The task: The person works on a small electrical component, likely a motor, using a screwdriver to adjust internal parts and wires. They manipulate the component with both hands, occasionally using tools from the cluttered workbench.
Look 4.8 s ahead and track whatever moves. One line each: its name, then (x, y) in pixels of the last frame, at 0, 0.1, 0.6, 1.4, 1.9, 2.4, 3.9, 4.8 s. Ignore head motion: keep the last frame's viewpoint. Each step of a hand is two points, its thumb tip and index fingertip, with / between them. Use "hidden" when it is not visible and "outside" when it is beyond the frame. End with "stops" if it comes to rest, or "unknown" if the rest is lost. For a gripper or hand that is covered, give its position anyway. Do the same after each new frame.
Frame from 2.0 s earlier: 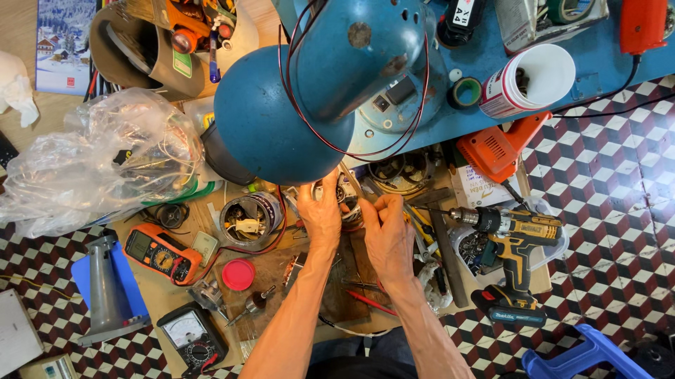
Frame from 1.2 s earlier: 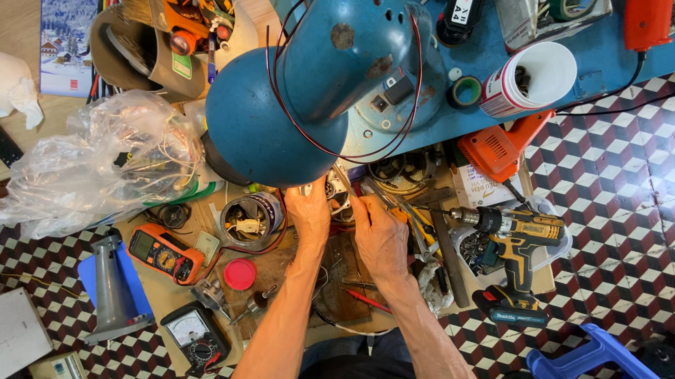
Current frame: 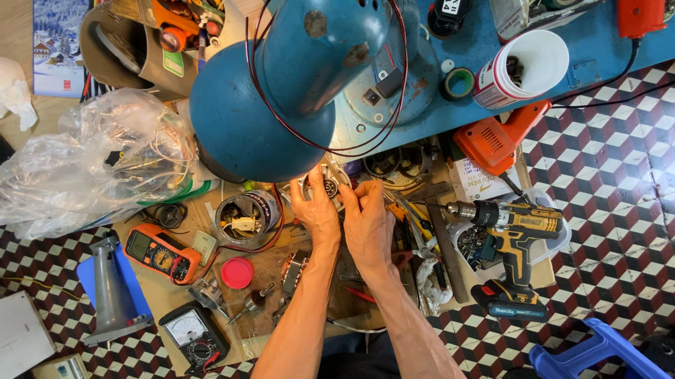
round metal motor end housing: (330, 187) (330, 188) (330, 188) (332, 189) (333, 193) (327, 191) (336, 190) (387, 274)
thin flat metal file: (340, 177) (342, 178) (338, 171) (343, 175) (365, 177) (371, 168) (339, 171) hidden
left hand: (314, 166)/(311, 161) (318, 166)/(316, 162) (318, 165)/(316, 164) (316, 165)/(321, 166) (321, 169)/(317, 163) (325, 167)/(316, 162) (316, 178)/(322, 169) (361, 256)/(365, 245)
right hand: (347, 194)/(363, 199) (350, 194)/(365, 199) (352, 191)/(370, 195) (353, 186)/(368, 193) (376, 200)/(383, 203) (379, 193)/(376, 197) (348, 199)/(349, 172) (403, 280)/(387, 272)

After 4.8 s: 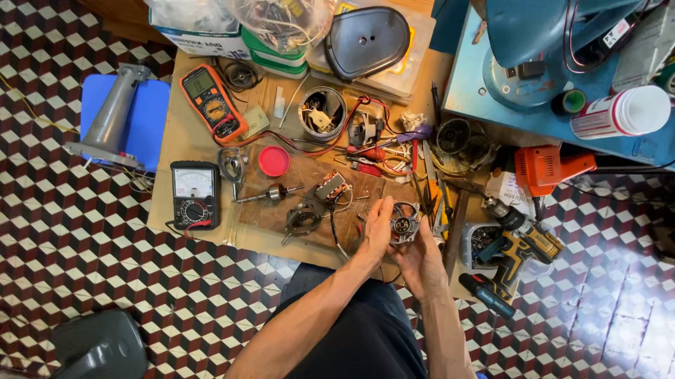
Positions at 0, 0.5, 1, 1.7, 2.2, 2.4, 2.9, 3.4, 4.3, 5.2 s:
round metal motor end housing: (403, 222) (426, 195) (387, 200) (381, 198) (377, 196) (379, 197) (412, 241) (400, 279) outside (428, 363)
left hand: (387, 198)/(383, 197) (344, 244)/(346, 233) (326, 255)/(338, 251) (290, 186)/(360, 172) (347, 263)/(337, 245) (351, 262)/(345, 255) (352, 276)/(355, 270) (403, 287)/(395, 249) (356, 279)/(356, 272) (381, 293)/(376, 290)
right hand: (427, 224)/(408, 218) (398, 211)/(454, 184) (392, 202)/(410, 176) (358, 190)/(370, 157) (369, 216)/(396, 180) (374, 214)/(395, 180) (402, 266)/(442, 213) (407, 307)/(434, 268) outside outside/(431, 335)

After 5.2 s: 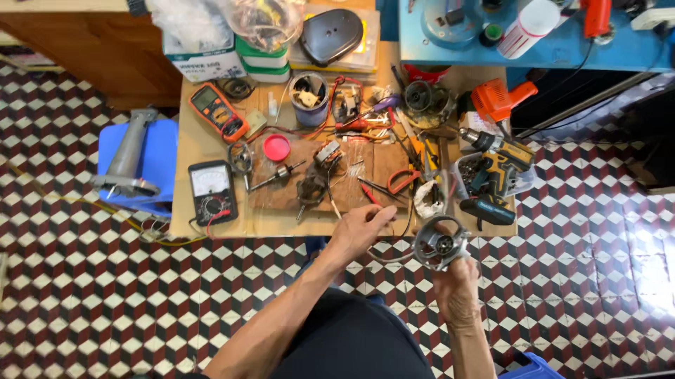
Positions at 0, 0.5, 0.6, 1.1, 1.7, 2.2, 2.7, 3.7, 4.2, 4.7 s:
round metal motor end housing: (440, 242) (457, 213) (465, 200) (441, 182) (441, 183) (420, 179) (419, 179) (322, 194) (334, 200) (342, 198)
copper-wound motor stator with cable: (328, 155) (328, 155) (328, 155) (328, 155) (328, 155) (328, 155) (328, 155) (328, 155) (328, 155) (323, 175)
left hand: (388, 211)/(385, 221) (413, 178)/(423, 182) (418, 192)/(426, 195) (435, 206)/(441, 200) (441, 205)/(441, 200) (407, 195)/(416, 174) (411, 169)/(419, 181) (321, 190)/(321, 185) (326, 192)/(328, 190) (326, 160)/(309, 168)
right hand: (457, 256)/(437, 229) (475, 226)/(454, 204) (497, 210)/(458, 192) (476, 188)/(440, 168) (465, 198)/(444, 182) (424, 189)/(433, 180) (421, 195)/(427, 193) (429, 259)/(449, 252) (322, 208)/(338, 198) (327, 201)/(352, 196)

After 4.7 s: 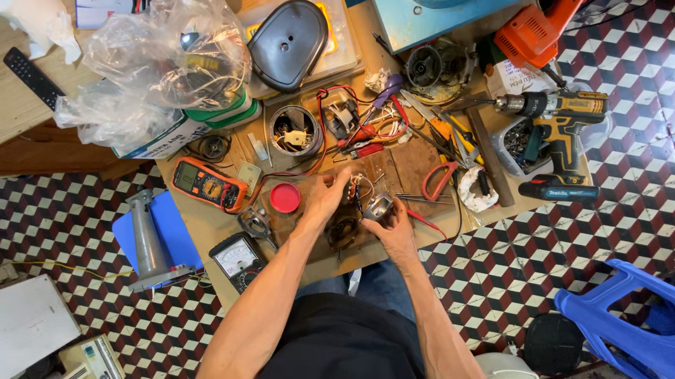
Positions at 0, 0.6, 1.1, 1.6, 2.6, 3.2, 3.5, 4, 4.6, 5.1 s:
round metal motor end housing: (379, 207) (364, 197) (325, 214) (330, 233) (349, 235) (353, 241) (357, 218) (356, 221) (333, 214) (325, 214)
copper-wound motor stator with cable: (347, 187) (345, 189) (288, 209) (282, 221) (285, 230) (272, 268) (289, 193) (298, 194) (269, 186) (263, 185)
left hand: (345, 170)/(327, 177) (337, 176)/(342, 182) (272, 184)/(321, 181) (253, 193)/(307, 176) (262, 197)/(312, 177) (201, 219)/(320, 154) (225, 161)/(312, 130) (223, 168)/(306, 123) (203, 168)/(271, 114) (201, 165)/(270, 114)
right hand: (364, 222)/(388, 196) (353, 218)/(383, 179) (310, 238)/(348, 196) (309, 257)/(355, 211) (334, 265)/(382, 215) (328, 284)/(391, 212) (349, 265)/(405, 193) (375, 193)/(372, 158) (390, 159)/(373, 144) (381, 195)/(363, 175)

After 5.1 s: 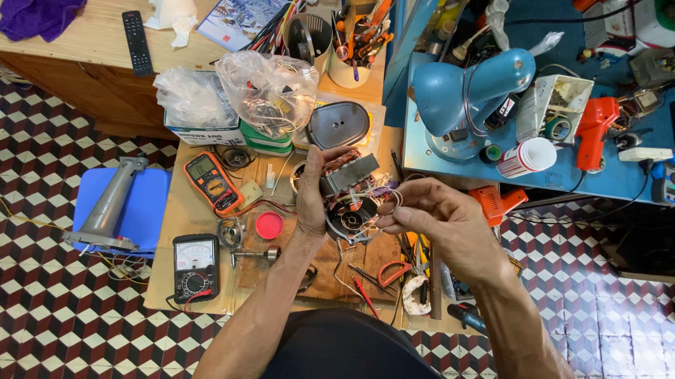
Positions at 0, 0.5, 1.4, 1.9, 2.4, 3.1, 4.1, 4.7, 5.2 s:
round metal motor end housing: (352, 218) (354, 217) (364, 204) (376, 198) (354, 190) (348, 188) (348, 199) (356, 188) (362, 182)
copper-wound motor stator with cable: (349, 174) (351, 174) (337, 163) (346, 168) (326, 161) (322, 161) (321, 158) (321, 162) (336, 177)
left hand: (310, 151)/(351, 150) (312, 151)/(349, 151) (299, 150)/(340, 148) (306, 157)/(340, 150) (290, 153)/(330, 150) (289, 153)/(328, 150) (283, 150)/(316, 149) (285, 153)/(318, 146) (317, 157)/(340, 157)
right hand: (405, 207)/(396, 198) (393, 217)/(388, 205) (349, 237)/(408, 184) (347, 221)/(400, 166) (366, 201)/(388, 172) (373, 186)/(368, 170) (384, 200)/(389, 184) (334, 214)/(370, 168) (350, 199)/(377, 162)

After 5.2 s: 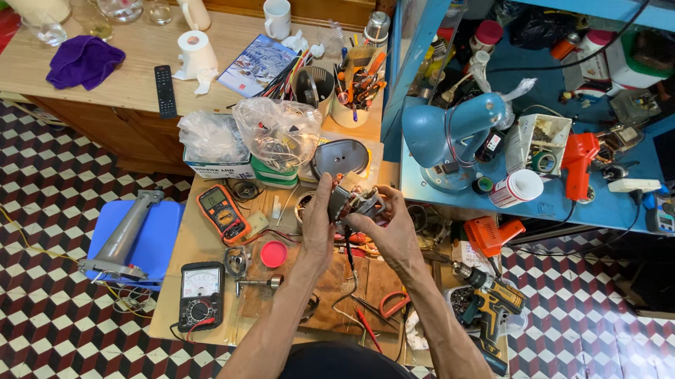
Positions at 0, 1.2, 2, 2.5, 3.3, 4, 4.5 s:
round metal motor end housing: (364, 205) (340, 203) (357, 202) (353, 207) (351, 204) (345, 206) (334, 208)
copper-wound motor stator with cable: (340, 200) (323, 198) (335, 197) (336, 193) (338, 199) (332, 200) (323, 207)
left hand: (322, 181)/(344, 182) (306, 181)/(318, 186) (335, 188)/(340, 189) (335, 190)/(342, 190) (331, 187)/(344, 190) (324, 180)/(343, 191) (319, 188)/(345, 197)
right hand: (352, 220)/(378, 188) (331, 219)/(352, 214) (347, 214)/(374, 198) (343, 216)/(362, 205) (340, 211)/(355, 204) (328, 218)/(361, 203) (318, 220)/(356, 199)

